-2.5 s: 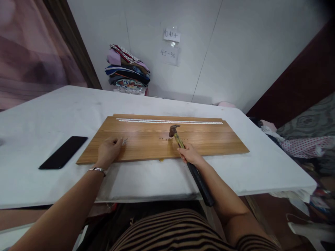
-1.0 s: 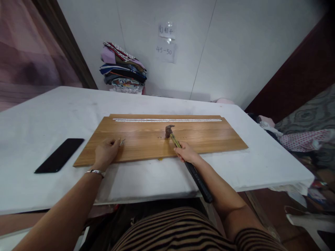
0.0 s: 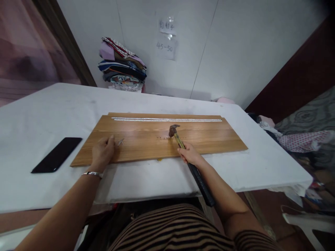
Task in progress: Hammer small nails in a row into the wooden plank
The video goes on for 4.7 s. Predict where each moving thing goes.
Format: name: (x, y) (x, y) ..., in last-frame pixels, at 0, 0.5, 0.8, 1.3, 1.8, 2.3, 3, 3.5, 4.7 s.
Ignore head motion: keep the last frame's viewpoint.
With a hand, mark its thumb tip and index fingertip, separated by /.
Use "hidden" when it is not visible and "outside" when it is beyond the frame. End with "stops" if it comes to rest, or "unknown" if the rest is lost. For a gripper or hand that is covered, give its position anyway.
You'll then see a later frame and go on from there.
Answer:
claw hammer with yellow and black handle: (188, 160) (189, 160) (189, 160) (190, 159) (188, 161) (187, 159) (191, 159) (189, 160) (197, 146)
left hand: (113, 138)/(113, 147) (114, 139)/(114, 146) (114, 139)/(114, 147) (115, 140)/(116, 145) (120, 143)/(120, 145) (121, 143)/(121, 147) (130, 146)/(130, 150) (131, 145)/(130, 150) (124, 142)/(124, 146)
right hand: (176, 150)/(179, 149) (176, 151)/(178, 149) (176, 151)/(180, 149) (177, 150)/(182, 150) (176, 153)/(181, 152) (174, 150)/(178, 150) (178, 150)/(181, 150) (178, 151)/(180, 151) (189, 135)/(187, 133)

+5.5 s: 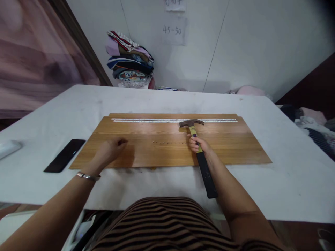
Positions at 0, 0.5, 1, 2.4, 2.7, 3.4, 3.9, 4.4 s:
claw hammer with yellow and black handle: (200, 154) (200, 154) (200, 154) (200, 154) (199, 155) (199, 157) (198, 165) (197, 171)
left hand: (127, 143)/(129, 143) (169, 140)/(170, 143) (169, 140)/(170, 142) (171, 142)/(170, 145) (171, 142)/(170, 146) (171, 142)/(171, 145) (153, 146)/(153, 144) (153, 146)/(152, 144)
right hand: (189, 138)/(188, 136) (189, 138)/(188, 137) (188, 138)/(187, 137) (187, 140)/(186, 138) (187, 140)/(186, 138) (186, 144)/(184, 140) (183, 152)/(188, 154) (179, 155)/(186, 158)

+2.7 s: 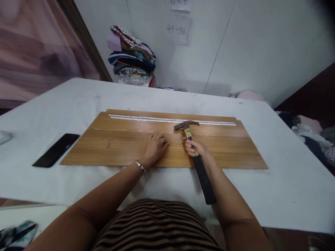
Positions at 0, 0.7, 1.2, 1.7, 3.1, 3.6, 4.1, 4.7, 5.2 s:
claw hammer with yellow and black handle: (196, 157) (196, 159) (195, 168) (193, 174) (191, 174) stops
left hand: (168, 143)/(167, 146) (168, 142)/(168, 145) (149, 146)/(149, 143) stops
right hand: (184, 141)/(183, 139) (184, 146)/(181, 141) (180, 153)/(185, 156) (175, 156)/(183, 160) (173, 157)/(182, 160) stops

